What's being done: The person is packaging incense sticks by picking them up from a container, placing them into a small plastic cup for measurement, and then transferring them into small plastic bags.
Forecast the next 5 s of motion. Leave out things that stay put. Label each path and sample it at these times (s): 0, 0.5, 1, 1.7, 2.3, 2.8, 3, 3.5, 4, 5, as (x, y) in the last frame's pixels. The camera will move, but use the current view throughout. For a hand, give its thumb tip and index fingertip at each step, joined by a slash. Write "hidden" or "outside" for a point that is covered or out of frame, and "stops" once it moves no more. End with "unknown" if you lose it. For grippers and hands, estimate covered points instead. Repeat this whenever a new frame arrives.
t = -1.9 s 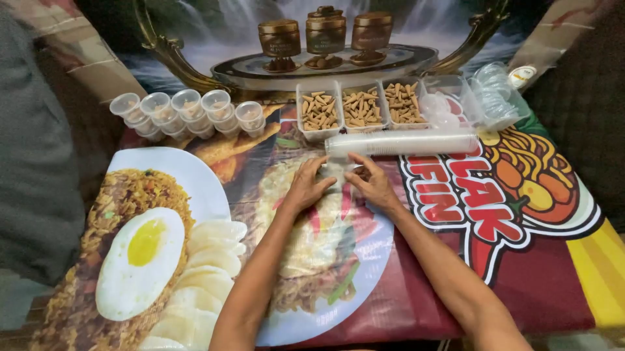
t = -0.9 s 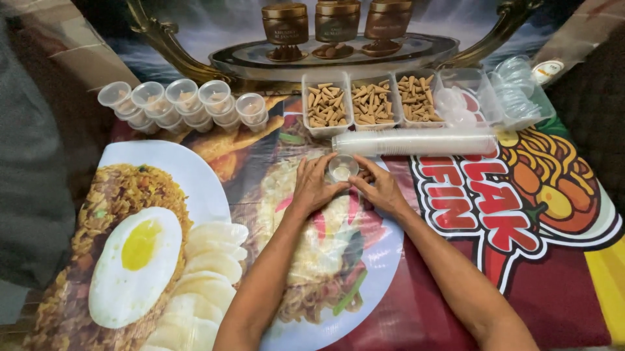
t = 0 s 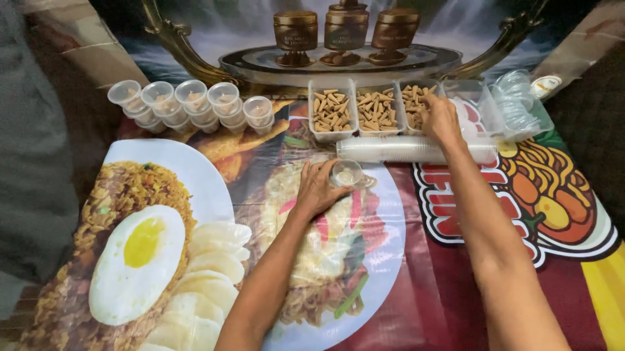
right hand: (420, 111)/(420, 100) (411, 113)/(413, 104) (418, 98)/(422, 83) (415, 100)/(415, 94) (352, 173)/(352, 167) (359, 181)/(360, 163) (359, 181)/(359, 164) (359, 181)/(360, 164) (389, 100)/(386, 93) (363, 158)/(364, 153)

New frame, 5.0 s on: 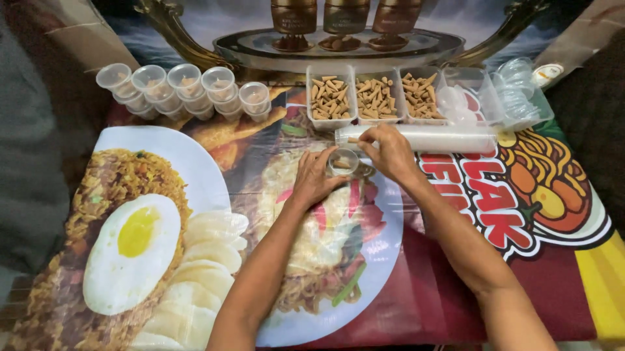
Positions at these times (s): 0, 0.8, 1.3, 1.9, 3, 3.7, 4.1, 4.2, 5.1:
small clear plastic cup: (343, 163) (341, 165) (340, 165) (331, 162) (323, 157) (321, 156) (328, 156) stops
brown incense cone: (353, 140) (342, 167) (342, 167) (332, 164) hidden hidden hidden hidden hidden
left hand: (347, 182)/(337, 146) (348, 186)/(336, 147) (348, 185)/(336, 149) (339, 179)/(325, 145) (332, 173)/(314, 141) (331, 173)/(315, 142) (332, 176)/(318, 140) stops
right hand: (363, 148)/(364, 142) (355, 174)/(357, 154) (355, 175)/(357, 155) (357, 137)/(359, 121) (343, 94)/(342, 95) (331, 154)/(332, 151) (341, 165)/(341, 146) stops

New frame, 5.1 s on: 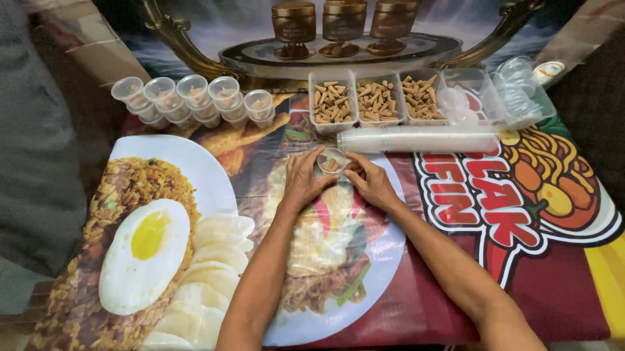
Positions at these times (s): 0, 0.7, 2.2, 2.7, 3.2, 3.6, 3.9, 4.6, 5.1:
small clear plastic cup: (331, 163) (325, 159) (349, 167) (355, 165) stops
left hand: (338, 180)/(324, 146) (333, 175)/(315, 145) (354, 186)/(341, 155) (349, 181)/(345, 151) (359, 182)/(346, 151) stops
right hand: (346, 170)/(346, 153) (339, 118)/(337, 111) (362, 161)/(359, 154) (364, 179)/(369, 155) (364, 179)/(368, 154) (365, 177)/(369, 155) (365, 175)/(368, 153) (459, 108)/(467, 96) (464, 108)/(467, 95)

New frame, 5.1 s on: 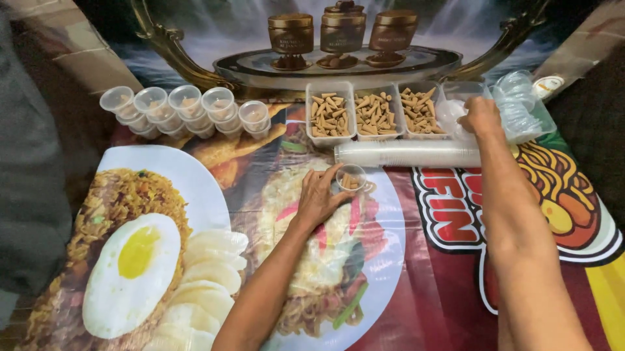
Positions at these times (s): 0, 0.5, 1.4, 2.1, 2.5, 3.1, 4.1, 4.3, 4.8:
clear round plastic lid: hidden hidden (474, 94) hidden hidden (460, 105) (414, 125) (372, 169) (359, 174)
left hand: (354, 197)/(341, 165) (354, 195)/(342, 162) (353, 191)/(341, 159) (353, 192)/(340, 160) (354, 191)/(341, 159) (353, 191)/(341, 160) (350, 191)/(336, 156) (358, 186)/(356, 167) (352, 173)/(354, 164)
right hand: (462, 119)/(464, 106) (464, 108)/(472, 99) (483, 95)/(483, 86) (469, 107)/(472, 101) (464, 109)/(462, 106) (468, 106)/(465, 100) (430, 126)/(437, 121) (388, 166)/(392, 162) (366, 174)/(362, 170)

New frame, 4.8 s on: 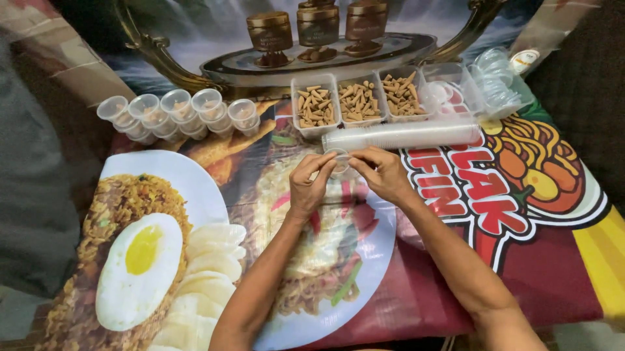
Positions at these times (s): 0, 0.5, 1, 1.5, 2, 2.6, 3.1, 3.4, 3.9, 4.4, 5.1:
left hand: (334, 160)/(335, 152) (328, 157)/(324, 146) (326, 157)/(322, 147) (321, 158)/(317, 146) (329, 162)/(324, 150) (324, 161)/(320, 149) stops

